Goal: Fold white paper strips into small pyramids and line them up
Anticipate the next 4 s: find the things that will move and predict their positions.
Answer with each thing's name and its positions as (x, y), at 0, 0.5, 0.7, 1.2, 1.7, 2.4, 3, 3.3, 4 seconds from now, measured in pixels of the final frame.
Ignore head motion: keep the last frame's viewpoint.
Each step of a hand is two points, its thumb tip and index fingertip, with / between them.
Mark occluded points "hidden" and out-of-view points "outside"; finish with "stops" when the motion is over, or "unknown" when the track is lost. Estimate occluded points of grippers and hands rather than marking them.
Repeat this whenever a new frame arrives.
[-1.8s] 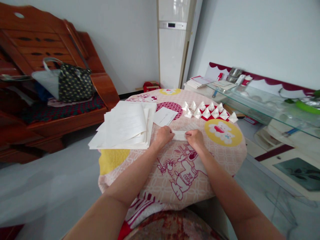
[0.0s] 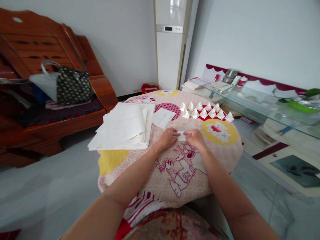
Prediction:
left hand: (176, 139)/(180, 135) (176, 139)/(181, 134) (173, 139)/(180, 134) (166, 139)/(178, 135) (173, 137)/(177, 129) (171, 134)/(175, 134) (171, 136)/(176, 138) (170, 137)/(174, 139) (171, 139)/(175, 140)
right hand: (188, 139)/(184, 134) (183, 139)/(183, 134) (183, 139)/(183, 134) (183, 139)/(183, 134) (184, 139)/(183, 136) (185, 138)/(186, 141) (181, 143)/(182, 145) stops

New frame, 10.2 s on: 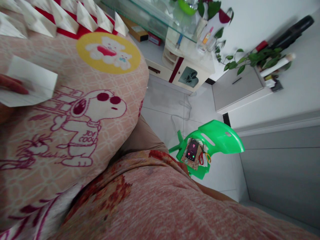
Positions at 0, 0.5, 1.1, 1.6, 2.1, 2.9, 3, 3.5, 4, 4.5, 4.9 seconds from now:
white folded paper piece: hidden hidden (34, 92) (24, 102) (22, 103) (28, 100) (31, 100) (37, 101) stops

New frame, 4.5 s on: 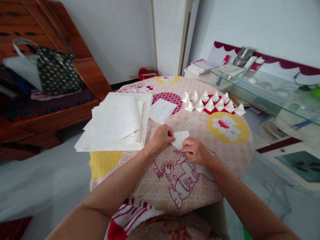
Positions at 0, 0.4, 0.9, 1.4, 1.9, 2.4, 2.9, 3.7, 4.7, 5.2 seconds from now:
left hand: (172, 138)/(172, 139) (172, 138)/(172, 139) (172, 138)/(172, 139) (172, 138)/(172, 139) (172, 138)/(172, 139) (169, 140)/(173, 131) (163, 135)/(172, 130) (169, 140)/(176, 139) (173, 142)/(177, 139) (175, 146)/(176, 146)
right hand: (185, 150)/(183, 156) (186, 149)/(183, 156) (184, 150)/(179, 154) (184, 151)/(177, 155) (184, 151)/(177, 154) (183, 150)/(177, 154) (184, 150)/(177, 153) (179, 146)/(175, 150) (189, 145)/(182, 147) (188, 144)/(186, 148)

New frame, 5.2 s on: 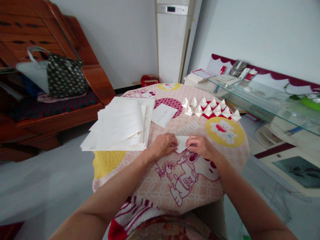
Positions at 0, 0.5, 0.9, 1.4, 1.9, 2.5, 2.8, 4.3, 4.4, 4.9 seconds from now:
left hand: (175, 148)/(177, 148) (174, 153)/(179, 156) (174, 153)/(178, 157) (173, 152)/(179, 151) (174, 154)/(181, 153) (173, 154)/(181, 154) (173, 154)/(181, 154) (174, 155)/(181, 154) (174, 154)/(181, 154) (177, 154)/(181, 154)
right hand: (188, 146)/(186, 149) (182, 141)/(182, 144) (181, 141)/(182, 144) (181, 141)/(182, 144) (180, 141)/(181, 144) (180, 141)/(181, 144) (180, 141)/(181, 144) (192, 138)/(190, 137) (187, 141)/(186, 137) (192, 135)/(189, 134)

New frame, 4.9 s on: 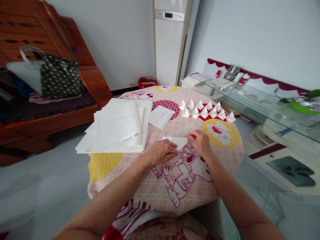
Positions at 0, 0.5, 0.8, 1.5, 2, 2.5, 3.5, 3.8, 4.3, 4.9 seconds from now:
left hand: (175, 155)/(178, 155) (173, 144)/(174, 138) (172, 142)/(173, 138) (171, 141)/(174, 138) (172, 141)/(174, 142) (171, 144)/(172, 146) (169, 144)/(175, 138) (169, 144)/(174, 137) (168, 145)/(174, 139) (169, 144)/(174, 143)
right hand: (189, 137)/(187, 136) (181, 143)/(179, 138) (181, 143)/(178, 138) (182, 143)/(179, 140) (182, 143)/(182, 147) (183, 145)/(182, 150) (184, 144)/(178, 138) (183, 144)/(179, 139) (183, 144)/(178, 138) (183, 143)/(178, 145)

